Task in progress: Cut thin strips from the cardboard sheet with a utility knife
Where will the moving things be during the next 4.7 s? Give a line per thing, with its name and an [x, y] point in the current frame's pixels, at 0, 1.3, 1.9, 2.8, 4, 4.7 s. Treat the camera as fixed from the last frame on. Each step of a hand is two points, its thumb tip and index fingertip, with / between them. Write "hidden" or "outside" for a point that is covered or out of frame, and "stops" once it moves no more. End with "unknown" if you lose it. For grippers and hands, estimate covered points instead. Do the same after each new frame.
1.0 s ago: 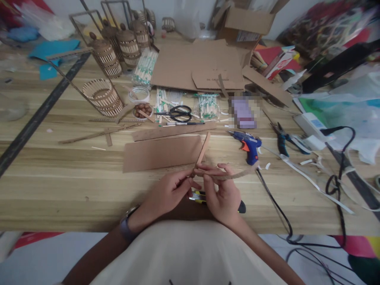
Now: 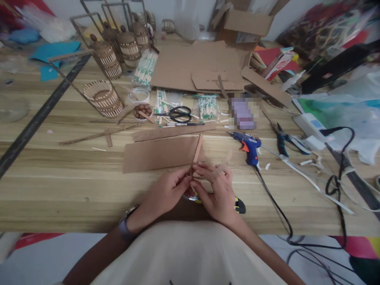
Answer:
thin corrugated cardboard strip: [194, 165] [193, 170] [192, 173] [190, 174] [184, 187] [180, 193]
curled brown paper liner strip: [220, 169] [228, 168] [235, 163] [235, 164] [243, 160] [245, 155]
left hand: [195, 176]/[201, 179] [196, 177]/[203, 174] stops
right hand: [195, 179]/[193, 176] [201, 178]/[196, 176] [204, 175]/[198, 176] [199, 178]/[195, 177] [205, 174]/[200, 172] [208, 172]/[203, 170]

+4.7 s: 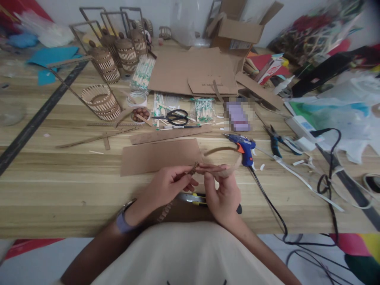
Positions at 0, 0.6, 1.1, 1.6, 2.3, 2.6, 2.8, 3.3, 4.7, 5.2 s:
thin corrugated cardboard strip: [177, 194] [171, 205] [166, 195] [165, 189] [167, 172] [185, 145] [175, 146] [157, 144] [163, 143] [163, 142]
curled brown paper liner strip: [239, 156] [228, 148] [252, 149] hidden hidden hidden hidden hidden hidden hidden
black scissors: [174, 118] [174, 118] [174, 118] [174, 118] [174, 118] [174, 118] [174, 118] [171, 118] [196, 191] [194, 190]
left hand: [196, 175]/[201, 176] [197, 174]/[203, 176] [192, 172]/[190, 175] [186, 169]/[183, 177] [187, 178]/[184, 180] [182, 167]/[187, 161] [182, 167]/[187, 161] [163, 155]/[163, 150] [178, 165]/[170, 142] [178, 167]/[171, 142]
right hand: [204, 174]/[199, 172] [203, 174]/[201, 176] [238, 152]/[240, 155] unknown

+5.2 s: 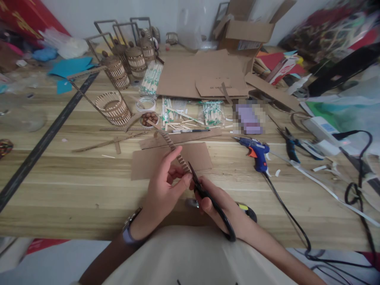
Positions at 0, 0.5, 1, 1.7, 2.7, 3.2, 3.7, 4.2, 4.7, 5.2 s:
thin corrugated cardboard strip: [172, 146] [174, 146] [204, 145] hidden [126, 131] stops
black scissors: [207, 199] [210, 202] [220, 166] [233, 168] stops
long narrow flat cardboard piece: [182, 138] [182, 138] [182, 138] [182, 138] [182, 138] [185, 136] [178, 147] [176, 153] stops
left hand: [189, 173]/[182, 148] [190, 172]/[182, 147] [175, 162]/[186, 156] [188, 170]/[188, 166] [154, 160]/[156, 156] [161, 143]/[162, 139] [152, 143]/[152, 148] [156, 174]/[159, 152] [154, 169]/[157, 162] [149, 170]/[153, 166]
right hand: [202, 200]/[194, 196] [202, 195]/[192, 196] [222, 168]/[222, 160] unknown

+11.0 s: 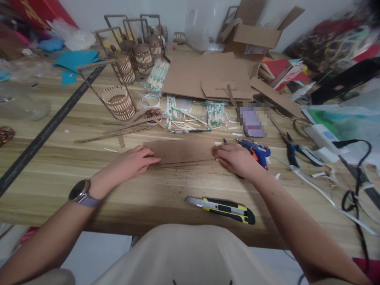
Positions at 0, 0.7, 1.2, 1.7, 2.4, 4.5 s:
black and clear pen: [194, 131] [194, 131] [194, 131] [194, 131] [192, 131] [201, 164]
left hand: [148, 163]/[160, 161] [161, 154]/[181, 159] unknown
right hand: [217, 157]/[213, 158] [217, 157]/[214, 158] [218, 157]/[215, 159] [204, 132]/[205, 135] [205, 132]/[206, 134] [185, 164]/[182, 164]

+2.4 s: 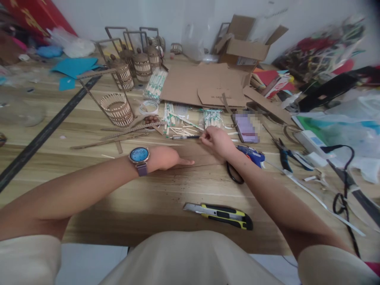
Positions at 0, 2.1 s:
black and clear pen: [189, 138] [199, 170]
left hand: [167, 160]/[190, 162] [168, 166]/[182, 168]
right hand: [202, 138]/[203, 140] [183, 170]/[180, 170]

